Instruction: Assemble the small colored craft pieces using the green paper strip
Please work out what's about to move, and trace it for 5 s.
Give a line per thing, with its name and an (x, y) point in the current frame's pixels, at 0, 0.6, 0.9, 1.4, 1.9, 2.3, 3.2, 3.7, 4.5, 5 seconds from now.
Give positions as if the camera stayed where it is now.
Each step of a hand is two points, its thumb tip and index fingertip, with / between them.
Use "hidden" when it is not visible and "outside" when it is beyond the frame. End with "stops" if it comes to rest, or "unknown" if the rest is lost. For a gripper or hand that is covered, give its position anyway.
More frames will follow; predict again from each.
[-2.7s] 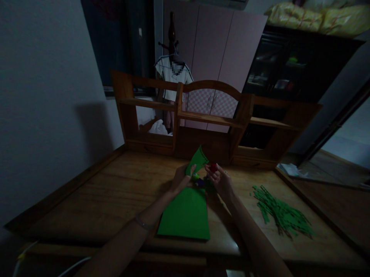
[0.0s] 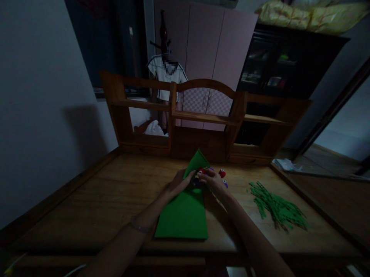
green paper sheet with punched edge: (197, 162) (197, 163) (198, 164) (200, 165) (201, 171) (199, 163) (199, 168) stops
left hand: (195, 171)/(197, 172) (196, 171)/(197, 172) (196, 172)/(198, 173) (197, 173)/(199, 174) (196, 180)/(201, 174) (197, 173)/(198, 173) (191, 177)/(196, 171) stops

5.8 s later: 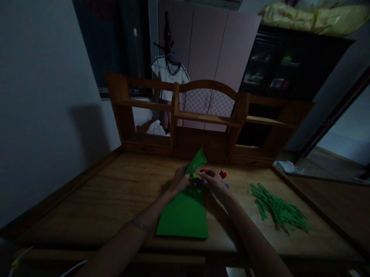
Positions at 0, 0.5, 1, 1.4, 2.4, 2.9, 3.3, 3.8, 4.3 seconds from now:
right hand: (202, 174)/(203, 173) (206, 170)/(204, 170) (208, 168)/(206, 168) unknown

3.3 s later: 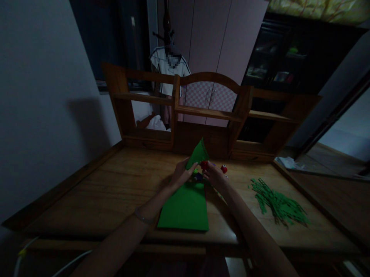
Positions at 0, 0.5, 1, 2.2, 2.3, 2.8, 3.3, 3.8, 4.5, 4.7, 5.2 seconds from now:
small red craft punch: (204, 165) (204, 164) (206, 167) (211, 168) stops
left hand: (197, 164)/(197, 162) (196, 163)/(196, 162) (194, 162)/(193, 165) (198, 165)/(198, 168) (198, 165)/(198, 168) (198, 166)/(198, 162) (198, 166)/(197, 167) (198, 167)/(196, 171) (198, 166)/(198, 168) (198, 166)/(196, 171) (198, 166)/(196, 171)
right hand: (209, 163)/(205, 164) (209, 163)/(205, 163) (210, 164)/(206, 165) (203, 169)/(204, 170) stops

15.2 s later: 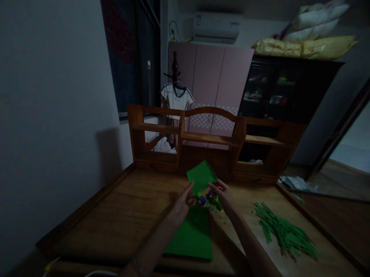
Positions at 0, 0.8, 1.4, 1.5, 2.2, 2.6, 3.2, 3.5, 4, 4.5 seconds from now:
green paper sheet with punched edge: (201, 176) (197, 173) (194, 173) (196, 172) (198, 173) (198, 173) (194, 172) stops
small red craft punch: (219, 186) (212, 191) (211, 191) (210, 190) (209, 189) (209, 188) (211, 189) (210, 186) (210, 186) (207, 190)
right hand: (211, 185)/(211, 186) (217, 187)/(209, 185) (216, 187)/(208, 183) (214, 189)/(208, 184) (211, 188)/(207, 188) (209, 192)/(206, 185) (210, 189)/(207, 186) (208, 189)/(207, 183) (208, 188)/(210, 184) (207, 192)/(207, 188)

